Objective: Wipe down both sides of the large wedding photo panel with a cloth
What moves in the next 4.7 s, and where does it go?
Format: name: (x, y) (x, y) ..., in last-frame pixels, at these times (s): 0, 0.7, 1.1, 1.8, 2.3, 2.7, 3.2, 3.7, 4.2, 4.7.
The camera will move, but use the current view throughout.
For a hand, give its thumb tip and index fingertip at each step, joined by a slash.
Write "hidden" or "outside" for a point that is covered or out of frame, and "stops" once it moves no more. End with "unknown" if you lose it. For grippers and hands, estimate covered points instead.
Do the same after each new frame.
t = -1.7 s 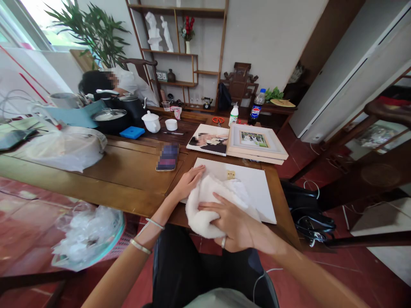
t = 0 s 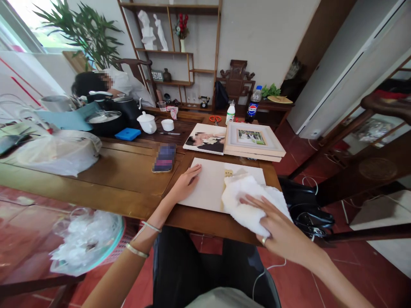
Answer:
white cloth: (249, 200) (253, 200) (252, 177) (253, 194) (239, 179) (236, 188) (221, 175) (233, 183) (249, 195) (255, 171)
right hand: (263, 230)/(258, 235) (240, 231)/(248, 233) (237, 187)/(241, 185) (245, 209)/(248, 210) (230, 201)/(227, 198) (237, 210)/(233, 210) (213, 201)/(209, 196) (241, 202)/(230, 197) (255, 224)/(248, 225) (251, 182)/(250, 182)

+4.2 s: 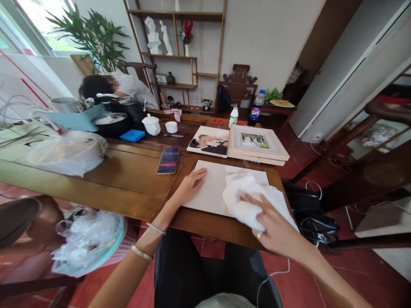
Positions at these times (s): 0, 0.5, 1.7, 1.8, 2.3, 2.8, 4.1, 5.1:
white cloth: (252, 199) (259, 175) (261, 205) (261, 206) (239, 172) (263, 182) (225, 184) (230, 200)
right hand: (259, 229)/(252, 230) (254, 186)/(253, 186) (244, 226)/(251, 231) (246, 226)/(253, 232) (227, 175)/(228, 174) (255, 176)/(258, 180) (212, 205)/(210, 195) (240, 230)/(227, 227)

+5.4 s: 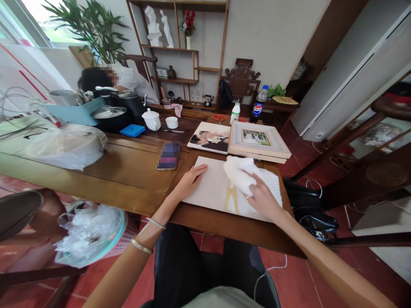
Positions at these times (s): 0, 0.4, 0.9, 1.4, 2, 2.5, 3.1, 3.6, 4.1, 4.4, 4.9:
white cloth: (248, 177) (252, 195) (262, 174) (258, 197) (257, 186) (260, 189) (261, 221) (256, 173) (253, 201) (252, 180) (237, 199)
right hand: (251, 193)/(243, 192) (255, 223)/(247, 224) (246, 184)/(250, 183) (254, 224)/(263, 229) (248, 202)/(246, 200) (251, 195)/(251, 194) (274, 251)/(259, 251) (242, 178)/(242, 176) (245, 224)/(244, 227) (239, 181)/(239, 179) (250, 229)/(232, 227)

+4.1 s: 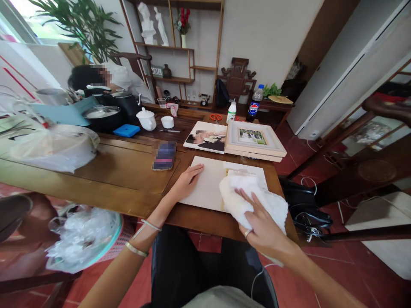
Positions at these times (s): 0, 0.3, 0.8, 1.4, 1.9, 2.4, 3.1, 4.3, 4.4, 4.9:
white cloth: (249, 200) (248, 179) (234, 198) (226, 176) (224, 176) (218, 204) (210, 163) (255, 183) (257, 173) (254, 196)
right hand: (242, 223)/(241, 226) (236, 180)/(235, 178) (246, 227)/(229, 226) (223, 199)/(213, 195) (230, 194)/(218, 186) (229, 231)/(213, 228) (208, 162)/(205, 165) (249, 196)/(246, 194) (249, 185)/(245, 182) (239, 220)/(247, 221)

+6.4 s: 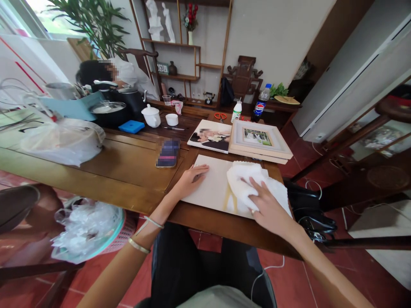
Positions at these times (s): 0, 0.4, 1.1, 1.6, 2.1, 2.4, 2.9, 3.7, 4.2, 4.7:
white cloth: (252, 187) (254, 183) (255, 213) (249, 174) (241, 187) (242, 173) (230, 189) (224, 195) (219, 164) (240, 166)
right hand: (257, 210)/(245, 204) (257, 201)/(247, 197) (268, 241)/(259, 241) (241, 187)/(234, 179) (249, 206)/(235, 202) (236, 187)/(226, 178) (242, 211)/(224, 200) (240, 210)/(230, 207) (219, 165)/(212, 163) (240, 167)/(235, 163)

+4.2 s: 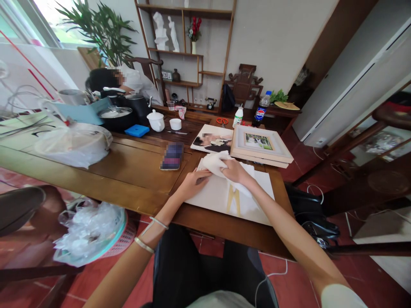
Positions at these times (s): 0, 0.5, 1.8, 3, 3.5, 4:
white cloth: (222, 167) (242, 169) (259, 211) (260, 191) (251, 193) (249, 180)
right hand: (222, 168)/(214, 166) (242, 170)/(237, 167) (265, 239)/(250, 233) (252, 199)/(251, 196) (247, 210)/(242, 210) (240, 187)/(235, 185)

